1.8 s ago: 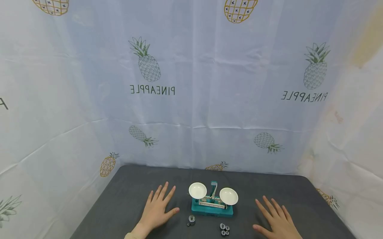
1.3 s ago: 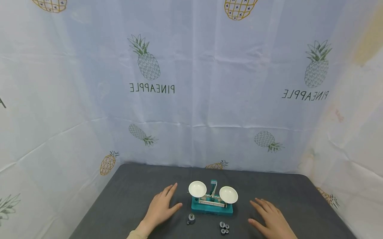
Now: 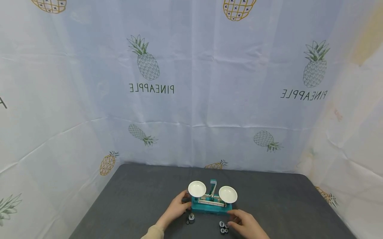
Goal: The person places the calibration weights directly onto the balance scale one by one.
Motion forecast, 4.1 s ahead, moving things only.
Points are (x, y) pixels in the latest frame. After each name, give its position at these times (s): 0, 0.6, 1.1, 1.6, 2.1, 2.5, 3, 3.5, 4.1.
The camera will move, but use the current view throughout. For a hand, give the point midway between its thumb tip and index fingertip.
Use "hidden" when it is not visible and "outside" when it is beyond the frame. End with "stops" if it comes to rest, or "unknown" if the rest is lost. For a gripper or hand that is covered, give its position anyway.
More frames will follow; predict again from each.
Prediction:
small silver calibration weight: (226, 226) (226, 226) (226, 226) (226, 225) (226, 226) (227, 225) (227, 222) (228, 217) (231, 208)
right hand: (229, 223) (227, 226) (227, 229) (227, 231) (228, 232) (228, 231) (228, 228) (228, 222) (232, 213)

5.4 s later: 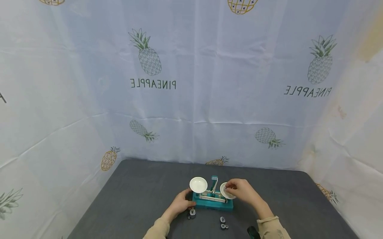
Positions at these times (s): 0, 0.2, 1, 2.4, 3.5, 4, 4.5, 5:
right hand: (226, 191) (225, 191) (226, 190) (226, 206) (224, 220) (223, 223) stops

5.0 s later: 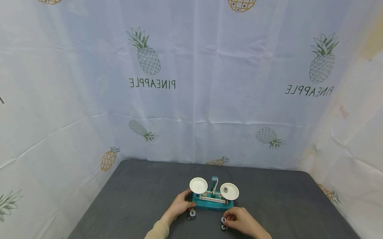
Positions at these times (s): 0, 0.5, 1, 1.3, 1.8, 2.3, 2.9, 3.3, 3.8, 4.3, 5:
medium silver calibration weight: (223, 220) (223, 217) (226, 211) (227, 207) (232, 197) (233, 194) (231, 189) stops
right hand: (224, 225) (225, 222) (227, 215) (229, 212) (233, 202) (235, 197) (232, 193) (232, 192) (231, 191) (232, 190) (235, 191)

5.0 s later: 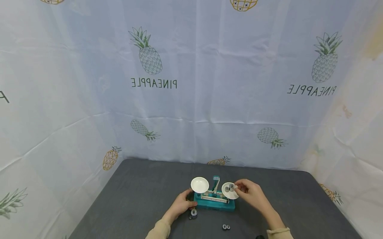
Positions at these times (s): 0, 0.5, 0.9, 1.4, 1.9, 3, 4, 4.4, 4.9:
small silver calibration weight: (228, 227) (228, 227) (228, 227) (228, 227) (228, 227) (227, 226) (229, 221) (230, 213) (231, 200)
right hand: (236, 190) (235, 196) (235, 202) (233, 214) (229, 224) (228, 232) (230, 226) (230, 216) (231, 203)

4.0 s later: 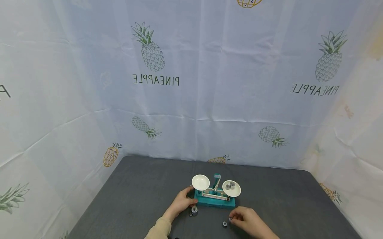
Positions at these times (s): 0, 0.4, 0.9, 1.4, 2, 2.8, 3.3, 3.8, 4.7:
small silver calibration weight: (230, 219) (232, 211) (232, 198) (231, 190) stops
right hand: (231, 224) (231, 214) (233, 201) (231, 194) (229, 194) (228, 194) (229, 194) (230, 194) (231, 197)

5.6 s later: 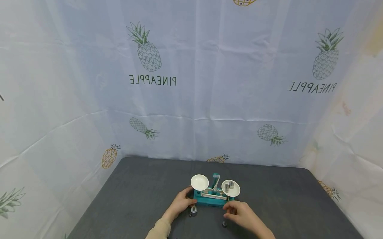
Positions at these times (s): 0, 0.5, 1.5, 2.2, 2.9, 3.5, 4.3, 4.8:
small silver calibration weight: (224, 224) (224, 223) (224, 223) (226, 218) (228, 202) (231, 190) stops
right hand: (224, 216) (224, 226) (224, 229) (226, 223) (228, 207) (231, 194) stops

